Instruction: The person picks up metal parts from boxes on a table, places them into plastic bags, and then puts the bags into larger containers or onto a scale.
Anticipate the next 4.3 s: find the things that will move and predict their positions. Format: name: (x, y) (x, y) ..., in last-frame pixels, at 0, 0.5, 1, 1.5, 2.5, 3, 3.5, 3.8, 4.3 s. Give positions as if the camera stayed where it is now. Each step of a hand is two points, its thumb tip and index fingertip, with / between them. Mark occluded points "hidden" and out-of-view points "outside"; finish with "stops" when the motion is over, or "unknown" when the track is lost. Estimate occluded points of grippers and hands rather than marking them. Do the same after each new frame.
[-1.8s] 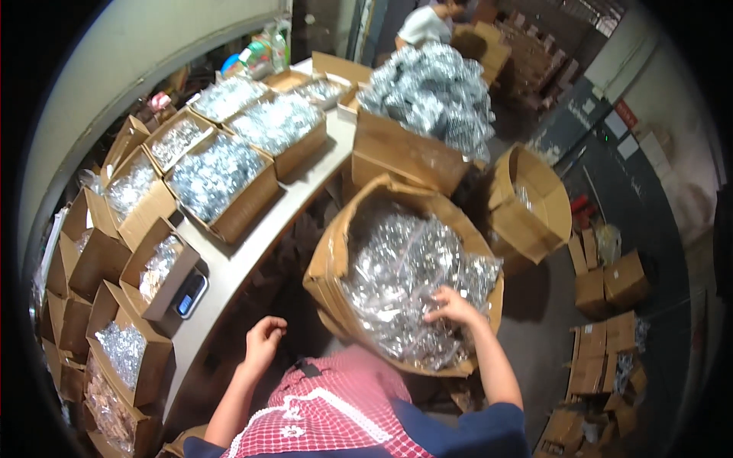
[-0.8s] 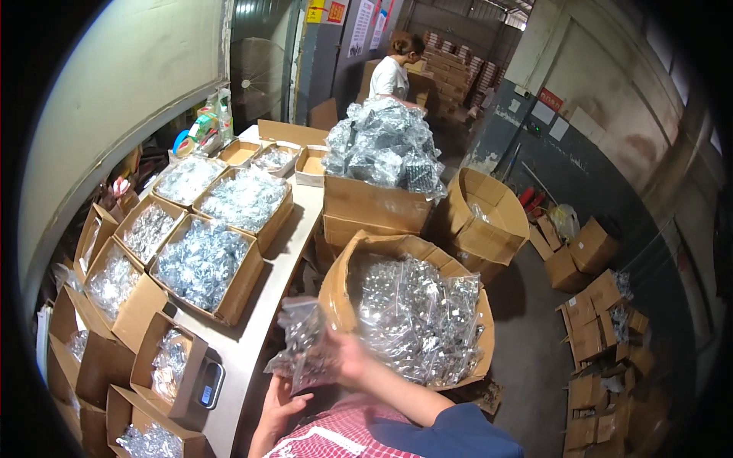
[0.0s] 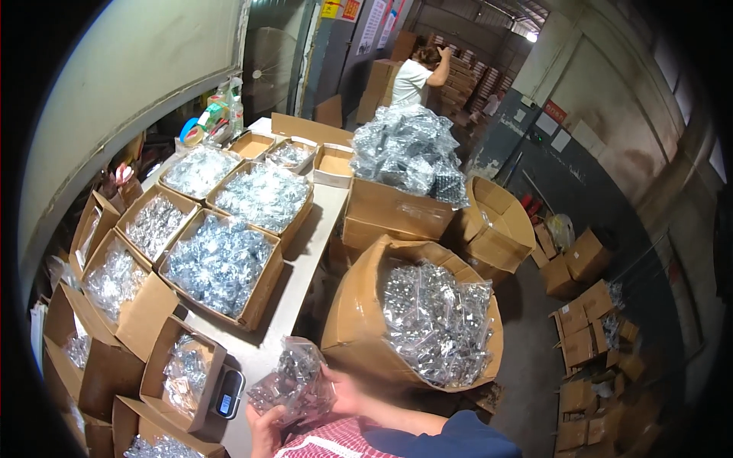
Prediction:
clear zip bag of metal parts: (293, 384) (246, 341) (207, 354) (201, 413) (178, 381) (178, 381) (178, 381) (178, 381) (187, 385)
left hand: (285, 408)/(276, 381) (234, 359)/(217, 347) (231, 372)/(210, 354) (199, 447)/(173, 407) (147, 434)/(133, 427) (179, 450)/(171, 444) (183, 450)/(174, 444) (176, 448)/(165, 440) (160, 415)/(152, 408)
right hand: (322, 364)/(296, 370) (274, 319)/(252, 325) (233, 354)/(217, 346) (227, 361)/(198, 357) (220, 306)/(217, 306) (270, 347)/(262, 337) (273, 347)/(264, 338) (263, 347)/(257, 342) (208, 343)/(219, 348)

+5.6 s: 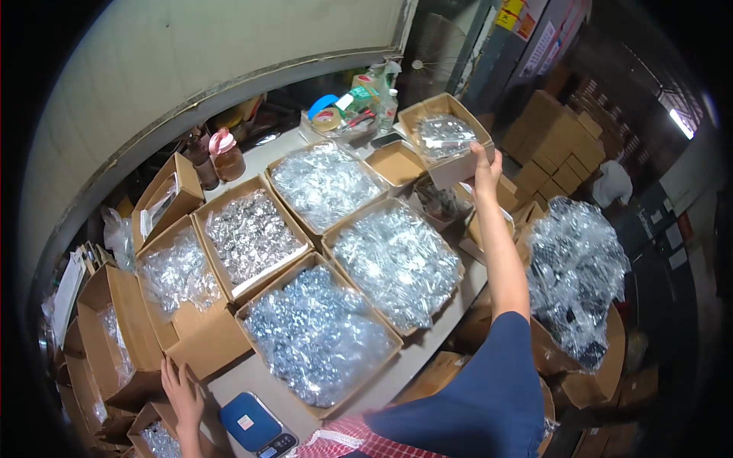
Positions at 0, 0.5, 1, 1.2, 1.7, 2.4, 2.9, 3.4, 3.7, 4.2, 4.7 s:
small open cardboard box: (447, 139) (408, 156) (396, 143) (400, 146) (453, 143) (254, 387) (239, 423) (235, 405) (232, 403) (241, 419) (240, 428)
clear zip bag of metal parts: (443, 134) (397, 160) (384, 160) (397, 165) (397, 165) (397, 165) (397, 165) (397, 165) hidden hidden hidden
left hand: (190, 387)/(180, 366) (195, 398)/(185, 377) (194, 398)/(183, 375) (192, 400)/(185, 378) (192, 392)/(186, 376) (206, 419)/(213, 403) (216, 454)/(220, 439) (224, 433)/(228, 425) (208, 424)/(207, 413) (223, 439)/(218, 428) outside
right hand: (475, 145)/(484, 144) (417, 142)/(437, 129) (401, 156)/(400, 114) (408, 154)/(404, 114) (453, 145)/(483, 117) (291, 392)/(298, 320) (279, 398)/(267, 376) (270, 386)/(259, 369) (284, 392)/(266, 376) (290, 407)/(281, 399) (310, 359)/(315, 331)

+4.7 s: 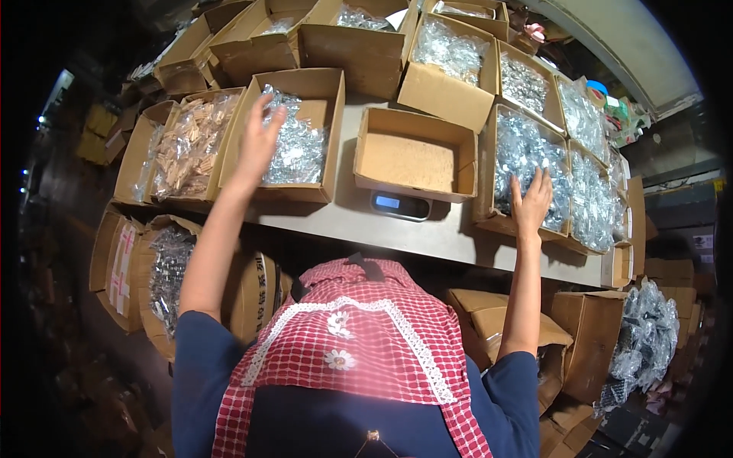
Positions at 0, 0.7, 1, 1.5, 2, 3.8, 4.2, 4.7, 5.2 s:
bunch of small metal fitting packets: hidden hidden hidden (228, 47) (236, 15) (305, 49) (303, 47) (288, 12) (373, 39)
left hand: (283, 109)/(271, 99) (215, 56)/(217, 46) (218, 42)/(216, 39) (227, 47)/(225, 46) (228, 9)/(243, 2) (306, 46)/(306, 44) (304, 50)/(304, 46) (288, 6)/(288, 6) (368, 44)/(368, 34)
right hand: (515, 179)/(540, 168) (520, 186)/(542, 178) (525, 194)/(546, 187) (529, 201)/(549, 196) (531, 201)/(549, 194) (532, 204)/(549, 198) (530, 200)/(548, 193) stops

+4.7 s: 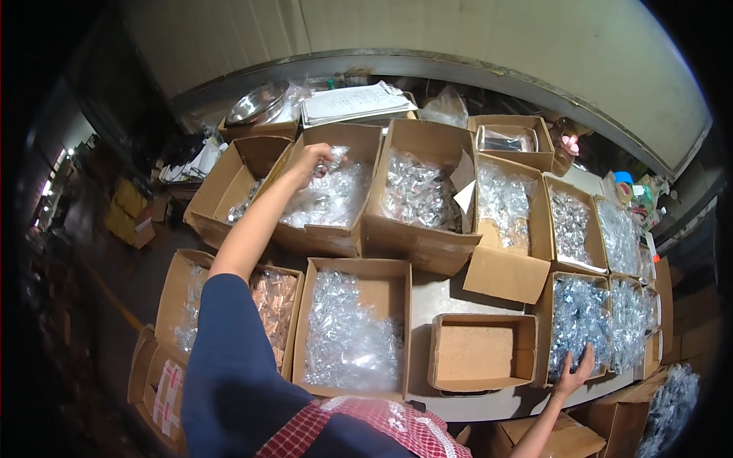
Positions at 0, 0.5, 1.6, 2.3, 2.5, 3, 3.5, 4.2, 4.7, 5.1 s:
bunch of small metal fitting packets: (330, 160) (423, 192) (482, 348) (470, 366) stops
bunch of small clear screw packets: hidden hidden hidden (509, 209) (538, 215) (555, 250) (564, 266) (590, 293) (574, 309) (588, 332)
left hand: (331, 156)/(330, 156) (422, 205)/(419, 190) (493, 368)/(486, 346) (513, 206)/(508, 208) (533, 197)/(534, 203) (565, 230)/(563, 242) (576, 252)/(576, 255) (595, 290)/(593, 292) (583, 304)/(581, 284) (600, 323)/(597, 322)
right hand: (572, 354)/(589, 345) (571, 354)/(590, 345) (568, 349)/(587, 342) (592, 345)/(596, 335) (602, 267)/(600, 258) (577, 233)/(573, 235) (616, 259)/(624, 255) (599, 291)/(603, 277) (636, 280)/(631, 279) (618, 299)/(619, 285)

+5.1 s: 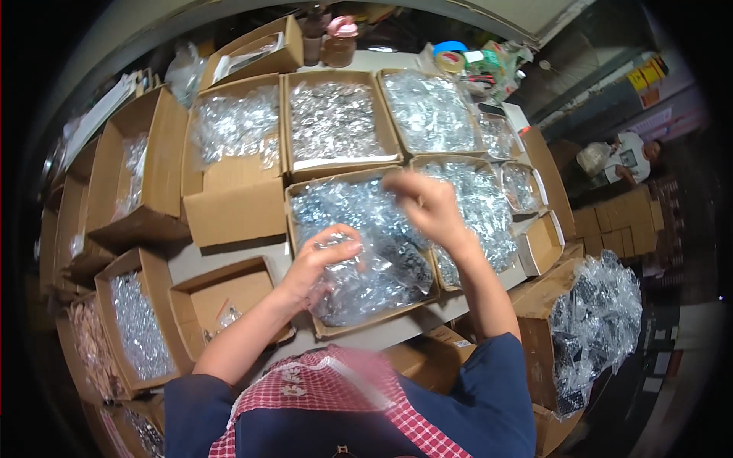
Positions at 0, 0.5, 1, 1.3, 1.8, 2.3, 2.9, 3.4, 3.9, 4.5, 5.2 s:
bunch of small clear screw packets: (340, 261) (243, 304) (237, 312) (237, 312) (237, 312) (237, 312) (237, 312) (237, 312) (237, 312) (237, 312) hidden
bunch of dowel and screw packets: hidden hidden hidden hidden (101, 285) (95, 310) (90, 350) (99, 342) (62, 341) (229, 316) (229, 316)
left hand: (354, 245)/(357, 242) (247, 292)/(245, 285) (151, 291)/(154, 277) (149, 275)/(142, 270) (87, 285)/(87, 277) (91, 307)/(87, 305) (79, 341)/(79, 343) (83, 338)/(82, 339) (45, 332)/(54, 333) (215, 305)/(218, 295) (164, 442)/(161, 435)
right hand: (399, 197)/(388, 177) (404, 177)/(402, 184) (351, 254)/(347, 247) (356, 257)/(349, 251) (372, 248)/(364, 235) (376, 246)/(371, 233) (385, 238)/(383, 224) (372, 246)/(377, 238) (377, 244)/(375, 229) (350, 253)/(346, 242) (364, 242)/(358, 227)

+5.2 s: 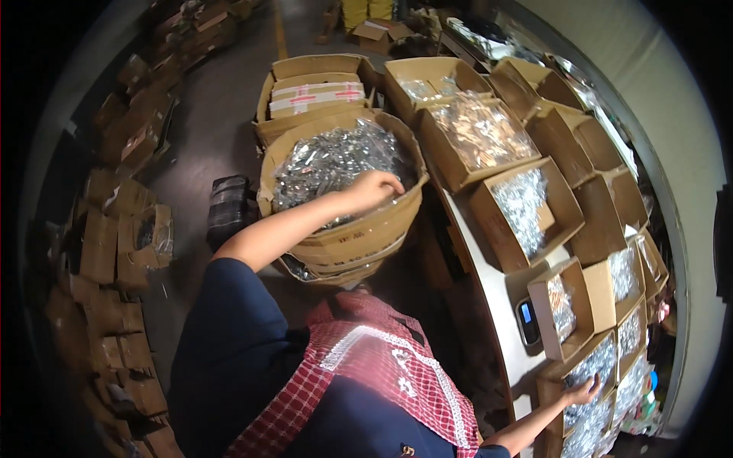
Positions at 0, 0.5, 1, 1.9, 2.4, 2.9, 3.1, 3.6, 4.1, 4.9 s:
clear zip bag of dark metal parts: hidden (351, 166) (372, 111) (469, 393) (463, 409) (477, 387) (492, 364) (566, 279) (583, 240) (563, 304)
clear zip bag of shiny metal parts: hidden hidden hidden outside outside (505, 439) (540, 412) (585, 310) (601, 302) (601, 302)
left hand: (391, 191)/(402, 190) (366, 174)/(361, 146) (364, 98)/(389, 103) (486, 396)/(489, 398) (478, 417)/(479, 418) (500, 381)/(494, 403) (524, 358)/(520, 378) (578, 291)/(577, 287) (593, 224)/(594, 225) (562, 210)/(566, 211)
right hand: (594, 379)/(599, 373) (504, 380)/(515, 381) outside outside outside (442, 412)/(447, 414) (474, 397)/(482, 388) (571, 338)/(577, 332) (577, 347)/(588, 350) (566, 409)/(571, 406)

